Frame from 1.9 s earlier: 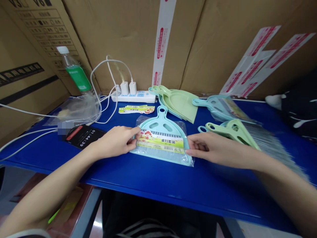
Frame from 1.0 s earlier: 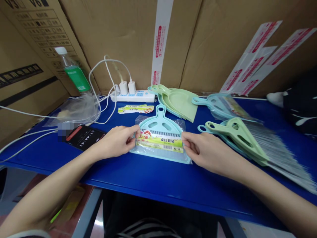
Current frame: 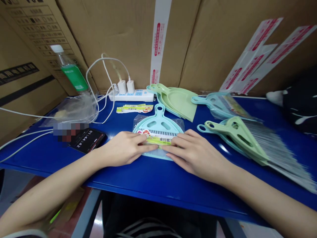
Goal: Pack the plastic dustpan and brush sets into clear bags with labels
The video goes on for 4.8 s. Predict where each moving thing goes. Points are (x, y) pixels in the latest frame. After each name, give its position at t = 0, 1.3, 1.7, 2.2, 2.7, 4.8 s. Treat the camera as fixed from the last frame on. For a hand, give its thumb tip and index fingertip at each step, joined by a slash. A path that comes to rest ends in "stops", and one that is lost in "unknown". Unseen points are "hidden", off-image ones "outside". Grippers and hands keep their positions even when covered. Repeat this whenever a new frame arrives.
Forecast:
left hand: (142, 149)/(155, 147) (124, 138)/(134, 145) (136, 138)/(131, 143) (132, 138)/(132, 139) (131, 130)/(131, 131) (136, 136)/(143, 137)
right hand: (167, 151)/(163, 150) (183, 146)/(191, 157) (182, 145)/(187, 149) (184, 146)/(183, 144) (178, 138)/(185, 138) unknown

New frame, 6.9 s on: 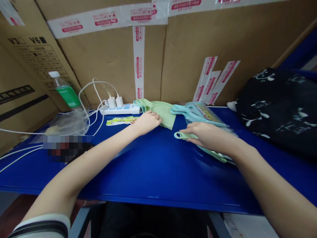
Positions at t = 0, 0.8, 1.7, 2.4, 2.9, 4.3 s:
green dustpan: (162, 112) (147, 125) (155, 160) (150, 167) (153, 168) (154, 164)
green hand brush: (217, 148) (212, 149) (183, 160) (155, 160) (155, 160) (152, 161)
left hand: (156, 121)/(156, 123) (145, 139)/(149, 140) (153, 185)/(160, 180) (154, 193)/(163, 191) (150, 182)/(156, 180) (137, 145)/(133, 153)
right hand: (187, 137)/(178, 137) (183, 137)/(177, 137) (159, 149)/(154, 146) (133, 150)/(131, 146) (151, 158)/(140, 145) (142, 168)/(135, 140)

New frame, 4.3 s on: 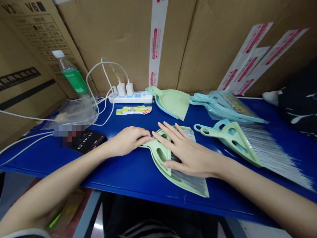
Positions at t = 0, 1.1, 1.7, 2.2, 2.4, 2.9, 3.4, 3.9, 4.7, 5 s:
green dustpan: (174, 162) (173, 163) (173, 161) (170, 159) (168, 159) (173, 160) stops
green hand brush: (171, 157) (169, 157) (169, 157) (165, 156) (163, 156) (163, 148) stops
yellow-green paper label: (136, 110) (136, 110) (136, 110) (136, 110) (136, 110) (136, 110) (132, 110) (129, 106) (162, 127) (172, 139)
left hand: (153, 138)/(147, 146) (151, 141)/(145, 147) (149, 140)/(142, 148) (147, 141)/(139, 147) (144, 139)/(135, 146) (153, 122)/(151, 117) (148, 121)/(148, 115) (142, 117)/(143, 112) (162, 149)/(164, 142) (169, 169)/(169, 157)
right hand: (160, 164)/(150, 132) (162, 170)/(149, 136) (168, 176)/(151, 141) (170, 178)/(152, 148) (168, 177)/(151, 152) (169, 178)/(152, 152) (170, 179)/(152, 152) (170, 178)/(151, 152) (172, 155)/(166, 154) (177, 130)/(170, 129)

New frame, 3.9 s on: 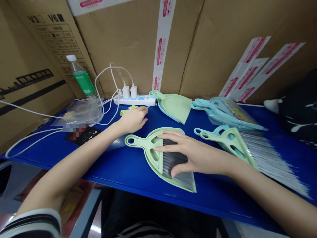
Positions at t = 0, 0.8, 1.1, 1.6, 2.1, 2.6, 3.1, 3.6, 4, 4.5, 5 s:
yellow-green paper label: (134, 108) (164, 127) (172, 138) (173, 144) (174, 148) (175, 149) (174, 148) (174, 148) (174, 146) (173, 145) (175, 152)
left hand: (145, 119)/(146, 114) (162, 149)/(164, 143) (168, 168)/(169, 157) (171, 172)/(168, 165) (172, 177)/(167, 169) (172, 187)/(170, 172) (173, 190)/(179, 174) (175, 193)/(183, 174) (176, 188)/(176, 170) (171, 177)/(166, 171) (172, 187)/(169, 180)
right hand: (169, 177)/(152, 151) (171, 154)/(166, 153) (178, 132)/(171, 131) (174, 138)/(167, 132) (174, 140)/(167, 134) (172, 144)/(167, 133) (172, 146)/(167, 133) stops

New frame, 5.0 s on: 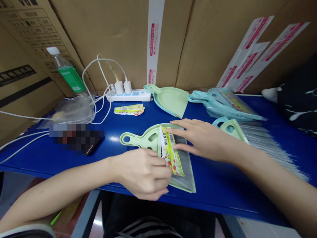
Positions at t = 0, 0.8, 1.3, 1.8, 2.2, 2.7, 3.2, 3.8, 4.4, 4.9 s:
left hand: (170, 189)/(167, 180) (171, 185)/(177, 180) (171, 182)/(174, 178) (172, 181)/(174, 178) stops
right hand: (172, 144)/(164, 132) (175, 144)/(169, 133) (176, 143)/(171, 132) (171, 137)/(170, 132) (172, 135)/(172, 132) stops

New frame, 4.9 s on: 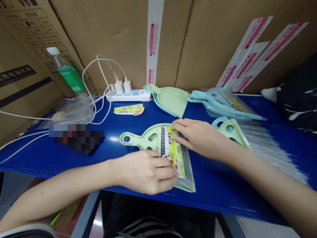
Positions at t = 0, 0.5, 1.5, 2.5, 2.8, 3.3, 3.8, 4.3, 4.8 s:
left hand: (172, 179)/(174, 176) (172, 179)/(173, 176) (173, 180)/(174, 177) (172, 179)/(174, 176) (172, 179)/(174, 176) (172, 179)/(173, 176) (171, 180)/(175, 177) (145, 128)/(142, 131) (139, 128)/(134, 134)
right hand: (172, 134)/(171, 132) (172, 133)/(171, 132) (171, 134)/(171, 132) (171, 133)/(171, 132) (172, 134)/(172, 132) (172, 134)/(172, 132) (170, 135)/(167, 127) (171, 132)/(165, 123) (179, 128)/(172, 128)

